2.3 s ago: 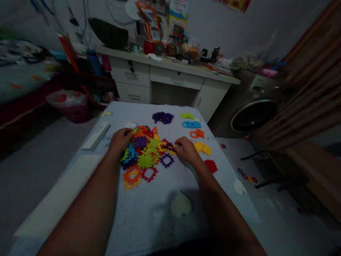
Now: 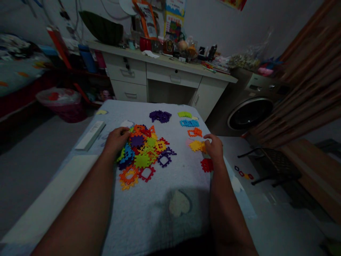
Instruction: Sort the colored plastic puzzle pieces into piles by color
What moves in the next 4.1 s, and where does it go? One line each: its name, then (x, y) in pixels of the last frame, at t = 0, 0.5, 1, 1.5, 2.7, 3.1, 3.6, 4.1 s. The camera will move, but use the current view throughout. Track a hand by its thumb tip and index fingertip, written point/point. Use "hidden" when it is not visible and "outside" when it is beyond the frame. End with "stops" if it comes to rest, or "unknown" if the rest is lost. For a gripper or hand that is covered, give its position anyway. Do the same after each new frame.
small purple puzzle piece: (170, 152) (169, 151) (171, 147) (164, 123) hidden hidden hidden hidden
orange triangle puzzle piece: (153, 130) (153, 130) (153, 130) (153, 130) (152, 131) (156, 129) (188, 127) hidden
left hand: (129, 133)/(129, 131) (130, 133)/(130, 130) (130, 133)/(130, 130) (130, 133)/(131, 131) (130, 132)/(131, 127) (134, 133)/(135, 127) (135, 133)/(138, 131) (136, 134)/(137, 133)
right hand: (206, 142)/(202, 139) (171, 154)/(166, 148) (173, 148)/(169, 147) (165, 122)/(165, 121) (155, 130)/(149, 127) (162, 128)/(159, 128) (191, 124)/(187, 123) unknown

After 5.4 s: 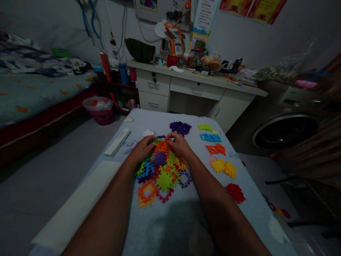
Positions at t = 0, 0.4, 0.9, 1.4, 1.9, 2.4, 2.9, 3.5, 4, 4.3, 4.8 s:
orange puzzle piece: (166, 142) (174, 134) (219, 145) (218, 148) hidden hidden hidden hidden hidden hidden hidden
red triangle puzzle piece: hidden (174, 147) (174, 147) (174, 147) (174, 147) (174, 147) (183, 142) (225, 180) (231, 190) hidden hidden
right hand: (168, 142)/(165, 141) (177, 133)/(176, 131) (219, 139)/(218, 140) (222, 147)/(218, 143) (206, 140)/(203, 137) (178, 148)/(174, 142) (189, 142)/(188, 140) (232, 178)/(229, 175) (241, 193)/(236, 192) (210, 172)/(205, 169) (192, 160)/(188, 156)

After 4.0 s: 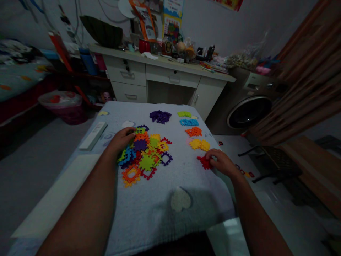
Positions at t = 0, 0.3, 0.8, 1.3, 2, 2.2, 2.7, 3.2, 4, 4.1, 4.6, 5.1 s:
red square puzzle piece: (166, 142) (166, 142) (167, 141) (197, 142) (216, 157) (217, 162) (216, 162) (216, 162) hidden hidden hidden hidden
yellow window puzzle piece: (163, 146) (163, 146) (163, 146) (163, 146) (163, 146) (163, 146) (163, 146) (167, 150) (200, 141) (201, 141) hidden hidden
right hand: (211, 161)/(207, 161) (187, 149)/(183, 148) (172, 143)/(169, 140) (202, 141)/(199, 143) (221, 158)/(220, 159) (221, 161)/(221, 163) (178, 150)/(174, 147) (169, 154)/(164, 147) (204, 138)/(204, 136) (205, 139)/(204, 138) (201, 138)/(200, 136) (161, 135)/(157, 132)

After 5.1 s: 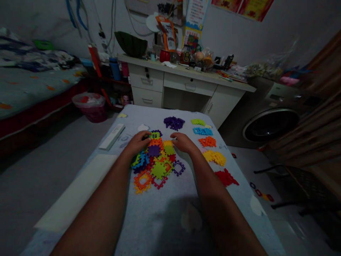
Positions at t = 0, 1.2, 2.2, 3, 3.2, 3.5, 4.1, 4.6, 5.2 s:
yellow square puzzle piece: (168, 144) (203, 153) (209, 157) (209, 157) (209, 157) (209, 157) hidden hidden hidden
lime green square puzzle piece: (169, 150) (169, 150) (172, 151) (194, 124) (200, 120) (202, 120) hidden hidden hidden
lime green window puzzle piece: (155, 135) (155, 135) (155, 135) (155, 135) (155, 135) (155, 135) (155, 135) (155, 135) (163, 140)
left hand: (151, 140)/(152, 135) (151, 140)/(152, 136) (152, 140)/(152, 136) (152, 140)/(151, 136) (152, 141)/(151, 136) (151, 141)/(151, 136) (154, 144)/(156, 138) (156, 142)/(160, 138) (150, 140)/(151, 137)
right hand: (174, 142)/(170, 139) (204, 149)/(202, 150) (178, 156)/(171, 149) (198, 126)/(197, 125) (203, 122)/(206, 120) (204, 121)/(205, 118) (194, 120)/(193, 118) (169, 139)/(166, 138) (171, 144)/(167, 142)

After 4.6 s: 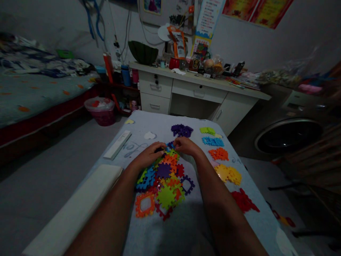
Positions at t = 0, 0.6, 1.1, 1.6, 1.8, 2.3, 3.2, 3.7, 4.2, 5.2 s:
lime green window puzzle piece: (170, 151) (173, 152) (186, 145) (205, 129) (212, 125) hidden hidden hidden hidden hidden
purple square frame puzzle piece: (171, 146) (171, 146) (171, 146) (171, 146) (171, 146) (171, 146) (171, 146) (171, 144) (173, 143) (179, 131)
left hand: (163, 153)/(167, 148) (156, 149)/(158, 146) (157, 150)/(159, 148) unknown
right hand: (177, 150)/(174, 148) (179, 155)/(174, 153) (189, 143)/(187, 140) (208, 128)/(206, 126) (214, 124)/(214, 122) unknown

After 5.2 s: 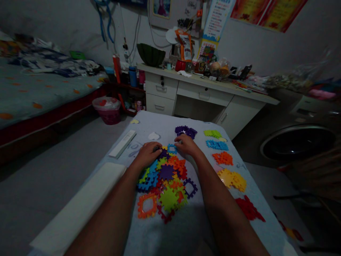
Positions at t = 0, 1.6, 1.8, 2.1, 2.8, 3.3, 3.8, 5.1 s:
dark purple puzzle piece: (165, 154) (165, 154) (165, 154) (165, 154) (164, 152) (186, 133) (183, 135) hidden
small dark purple puzzle piece: hidden hidden hidden hidden hidden (161, 153) (161, 153) (167, 148)
left hand: (160, 151)/(162, 148) (161, 150)/(162, 147) (161, 149)/(162, 146) (160, 147)/(162, 144) (160, 148)/(161, 144) (160, 148)/(162, 145) (160, 149)/(161, 146) (154, 145)/(156, 142)

